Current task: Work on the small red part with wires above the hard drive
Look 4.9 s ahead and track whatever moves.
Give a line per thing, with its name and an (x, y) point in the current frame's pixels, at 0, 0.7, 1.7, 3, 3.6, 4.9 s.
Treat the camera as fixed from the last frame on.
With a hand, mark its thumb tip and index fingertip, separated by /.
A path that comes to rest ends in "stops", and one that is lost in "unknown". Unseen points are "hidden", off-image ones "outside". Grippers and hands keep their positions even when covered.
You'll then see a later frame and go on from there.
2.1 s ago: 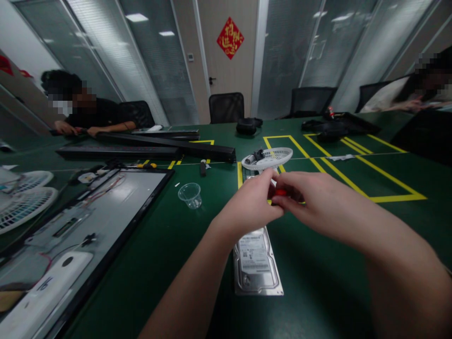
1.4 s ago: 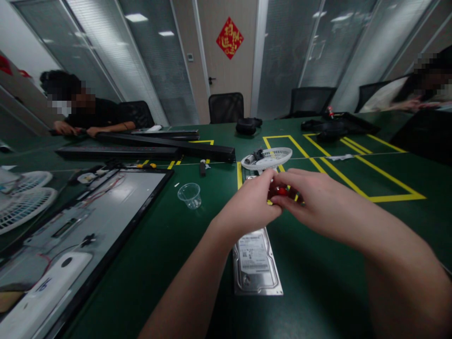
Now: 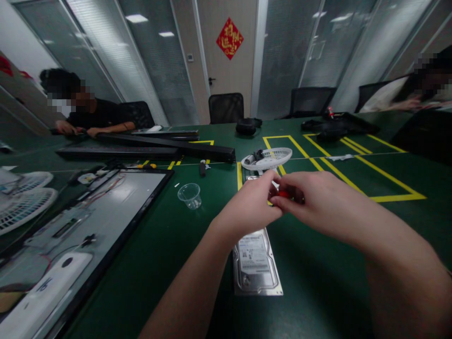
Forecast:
right hand: (275, 196)/(276, 197) (279, 196)/(271, 196) (283, 195)/(270, 197) (284, 193)/(271, 196) (278, 196)/(276, 196) (276, 198)/(274, 196)

